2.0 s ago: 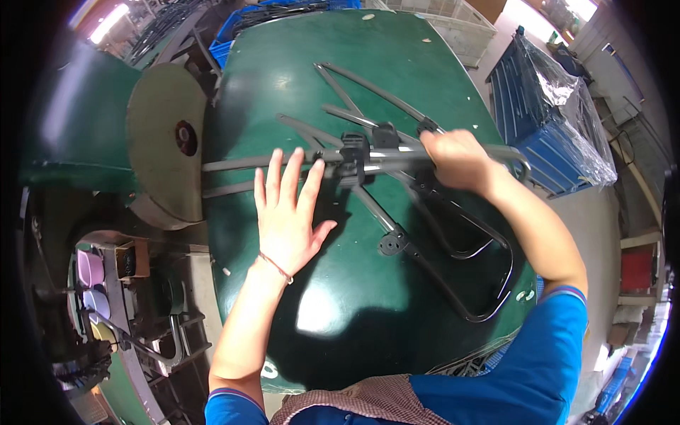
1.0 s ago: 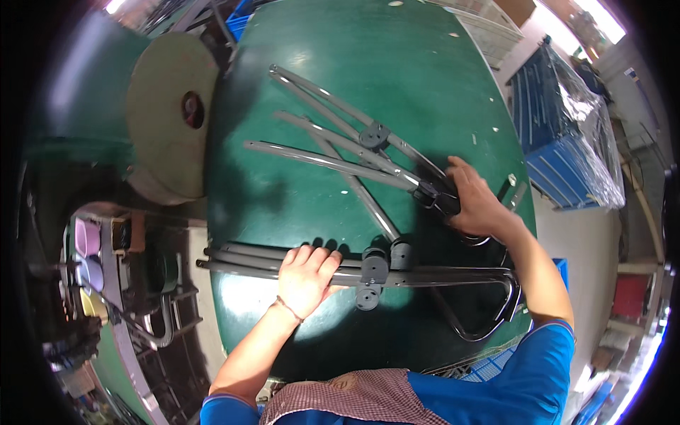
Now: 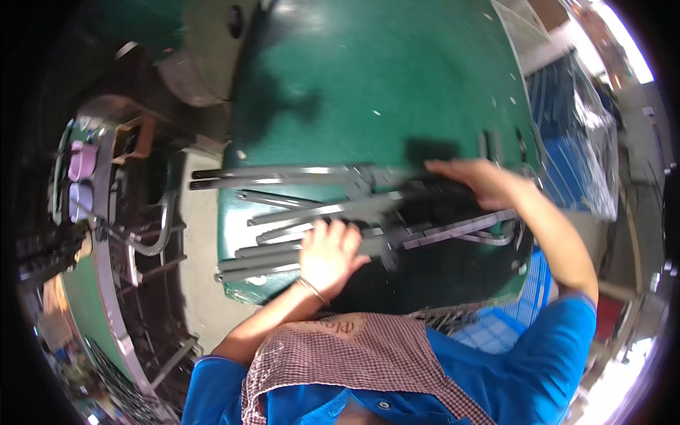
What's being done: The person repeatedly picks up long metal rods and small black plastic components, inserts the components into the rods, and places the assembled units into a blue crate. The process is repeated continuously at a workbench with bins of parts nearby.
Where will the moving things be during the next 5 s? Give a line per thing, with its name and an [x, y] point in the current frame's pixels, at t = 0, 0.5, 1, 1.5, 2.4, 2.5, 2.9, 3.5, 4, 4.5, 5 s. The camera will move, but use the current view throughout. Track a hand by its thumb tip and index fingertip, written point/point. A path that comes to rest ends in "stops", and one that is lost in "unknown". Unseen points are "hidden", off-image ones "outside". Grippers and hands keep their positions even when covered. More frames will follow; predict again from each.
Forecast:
bent grey metal rod with disc joint: [106, 228] [106, 228] [106, 228] [106, 228] [106, 228] [106, 228] [106, 228] [106, 228] [116, 214] [126, 214] [129, 211]
bent grey metal rod with disc joint: [377, 248] [384, 196] hidden hidden hidden hidden hidden hidden hidden hidden hidden
bent grey metal rod with disc joint: [382, 240] [396, 179] hidden hidden hidden hidden hidden hidden hidden hidden hidden
bent grey metal rod with disc joint: [391, 233] [399, 167] hidden hidden hidden hidden hidden hidden hidden hidden hidden
bent grey metal rod with disc joint: [361, 175] [347, 117] stops
bent grey metal rod with disc joint: [414, 193] [387, 164] stops
handful of small black plastic components: hidden hidden hidden [91, 228] [78, 237] [87, 246] [114, 269] [116, 270] hidden hidden hidden
small black plastic component: hidden hidden hidden hidden hidden hidden [131, 258] [146, 247] [146, 204] [161, 202] [156, 203]
left hand: [362, 260]/[354, 227] [370, 254]/[368, 214] [101, 265]/[96, 263] [102, 230]/[96, 218] [70, 232]/[73, 226] [76, 236]/[81, 229] [102, 253]/[109, 248] [120, 267]/[121, 266] [106, 213]/[98, 193] [104, 223]/[105, 208] [105, 215]/[106, 208]
right hand: [472, 186]/[431, 160] [441, 144]/[414, 111] [192, 288]/[173, 292] [167, 283]/[162, 279] [125, 273]/[115, 263] [107, 270]/[97, 258] [117, 279]/[107, 270] [124, 272]/[122, 255] [121, 224]/[116, 211] [135, 221]/[133, 204] [153, 231]/[152, 211]

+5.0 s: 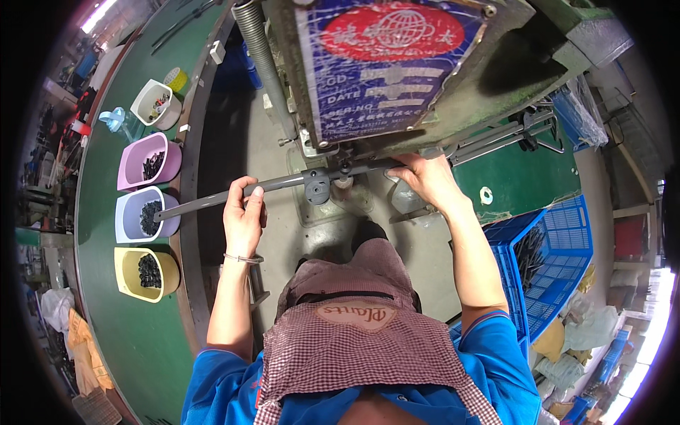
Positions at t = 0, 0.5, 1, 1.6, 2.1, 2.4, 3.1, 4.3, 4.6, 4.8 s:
bent grey metal rod with disc joint: [316, 176] [316, 179] [316, 179] [336, 181] [500, 205] [546, 180] [533, 177] stops
bent grey metal rod with disc joint: hidden hidden hidden hidden [518, 134] [518, 134] [515, 135] [480, 159] [523, 150] [543, 124]
small black plastic component: [346, 168] hidden hidden [384, 174] [494, 183] [530, 188] [528, 185] hidden hidden hidden
left hand: [260, 189]/[258, 183] [261, 191]/[258, 185] [262, 190]/[261, 184] [251, 155]/[259, 156] [268, 109]/[266, 109] [263, 108]/[263, 104] [266, 112]/[268, 105] [276, 168]/[272, 164] [294, 177]/[293, 178] [311, 178]/[308, 171]
right hand: [390, 176]/[389, 154] [394, 173]/[393, 158] [396, 172]/[393, 157] [399, 188]/[400, 171] [501, 215]/[503, 202] [542, 195]/[541, 183] [542, 143]/[537, 136] [505, 160]/[497, 146] [532, 157]/[531, 146] [553, 149]/[551, 139]

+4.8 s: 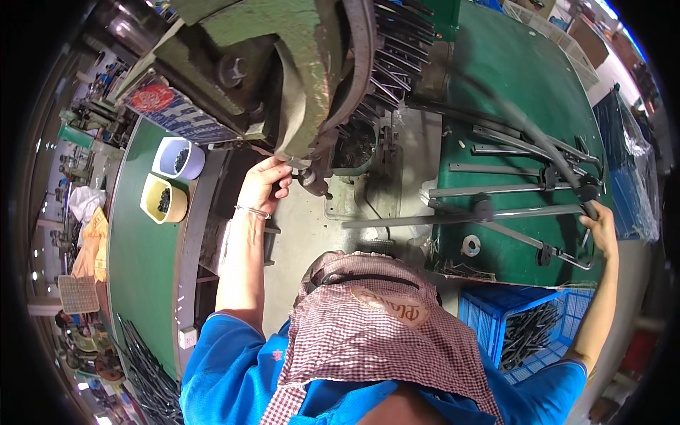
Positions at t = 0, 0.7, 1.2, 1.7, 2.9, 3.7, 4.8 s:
bent grey metal rod with disc joint: [579, 186] [530, 203] [363, 211] [282, 165] [274, 172] [289, 168] [286, 166]
small black plastic component: hidden hidden hidden hidden [279, 206] [325, 167] [315, 165]
left hand: [287, 167]/[288, 160] [289, 165]/[291, 165] [308, 229]/[305, 207] [237, 173]/[235, 155] [260, 182]/[289, 190] [250, 169]/[246, 163] [253, 163]/[252, 157]
right hand: [585, 222]/[587, 209] [589, 246]/[599, 244] [417, 219]/[411, 197] [346, 185]/[352, 167] [284, 216]/[277, 198] [318, 176]/[319, 156] [348, 187]/[353, 167]

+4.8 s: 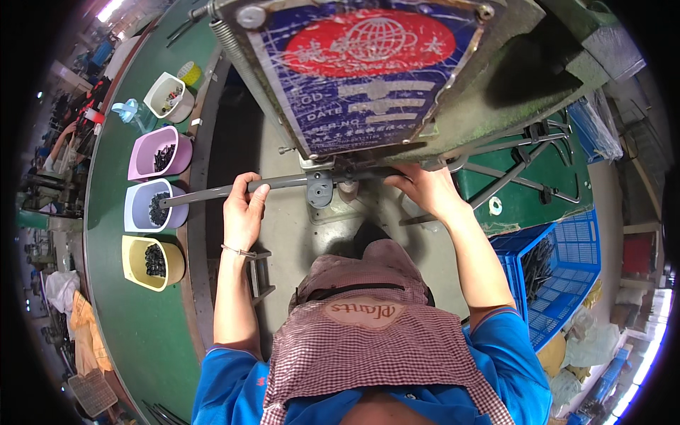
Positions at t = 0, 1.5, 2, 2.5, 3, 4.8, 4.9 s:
bent grey metal rod with disc joint: [319, 178] [517, 222] [546, 183] [547, 176] stops
bent grey metal rod with disc joint: [510, 175] [510, 175] [510, 175] [566, 147] [594, 149] [313, 180] [312, 178]
small black plastic component: [346, 170] [533, 220] [555, 179] hidden hidden hidden hidden
left hand: [265, 186]/[260, 179] [276, 104]/[274, 103] [266, 104]/[263, 104] [276, 105]/[271, 104] [275, 120]/[270, 121] [267, 199]/[256, 184] [268, 199]/[257, 185]
right hand: [389, 184]/[389, 162] [535, 228]/[537, 222] [563, 182]/[556, 173] [544, 148]/[543, 139] [565, 150]/[570, 144] [371, 178]/[364, 152] [371, 179]/[364, 153]

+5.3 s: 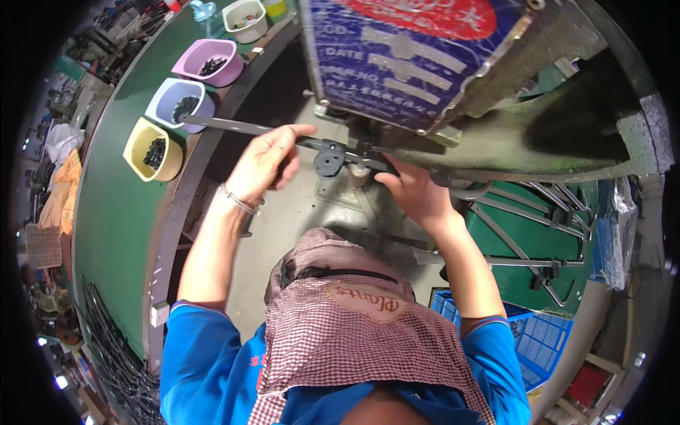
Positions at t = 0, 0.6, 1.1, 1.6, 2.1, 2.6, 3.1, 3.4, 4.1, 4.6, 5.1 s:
bent grey metal rod with disc joint: [331, 150] [332, 149] [332, 149] [337, 151] [337, 150] [337, 153] [333, 148] [367, 197] [546, 259] [547, 246] hidden
bent grey metal rod with disc joint: [534, 212] [534, 212] [534, 212] [534, 212] [534, 212] [534, 212] [534, 212] [534, 212] [534, 212] [535, 217] [544, 230]
small black plastic component: hidden [345, 193] [369, 160] [374, 161] [367, 158] [365, 158] [463, 204] [504, 227] [557, 263] hidden hidden
left hand: [294, 132]/[310, 136] [340, 180]/[340, 168] [291, 155]/[280, 130] [288, 143]/[281, 136] [290, 139]/[282, 128] [290, 142]/[281, 131] [283, 142]/[279, 131] [299, 79]/[303, 72] [329, 71]/[333, 68] [332, 70]/[335, 67] [316, 144]/[313, 135]
right hand: [376, 178]/[381, 153] [342, 205]/[350, 193] [362, 166]/[371, 147] [362, 165]/[374, 150] [406, 189]/[420, 169] [410, 194]/[418, 178] [395, 183]/[409, 163] [413, 221]/[421, 203] [557, 275]/[562, 261] [563, 235]/[563, 227] [577, 252]/[583, 246]

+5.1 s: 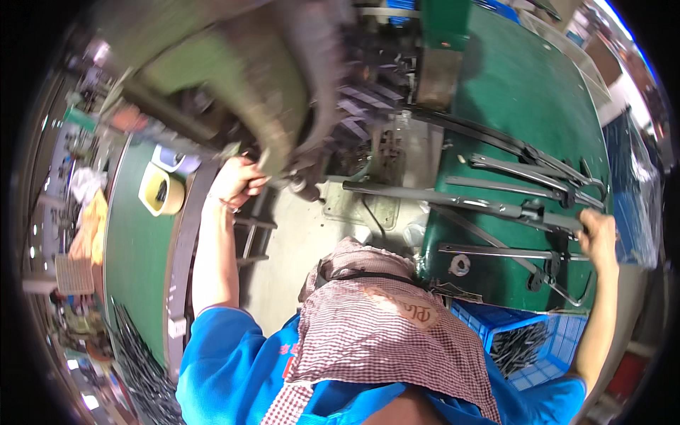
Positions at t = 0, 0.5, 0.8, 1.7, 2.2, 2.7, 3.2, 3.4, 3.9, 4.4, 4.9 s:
bent grey metal rod with disc joint: [531, 215] [407, 250] [290, 209] [277, 176] [254, 179] [254, 179] [271, 175] stops
small black plastic component: hidden hidden hidden hidden [255, 215] [305, 183] [314, 176] [312, 176] [307, 176] [306, 178] hidden
left hand: [266, 172]/[264, 165] [282, 176]/[282, 178] [258, 221]/[250, 202] [238, 169]/[242, 163] [214, 179]/[261, 170] [267, 209]/[268, 205] [247, 173]/[245, 166] [248, 168]/[246, 162] stops
right hand: [580, 233]/[586, 224] [473, 254]/[481, 237] [364, 219]/[359, 199] [351, 192]/[352, 170] [262, 226]/[253, 204] [301, 197]/[298, 176] [304, 183]/[309, 166] [305, 185]/[313, 161] [342, 196]/[351, 175] [348, 198]/[353, 178] [332, 197]/[329, 167]

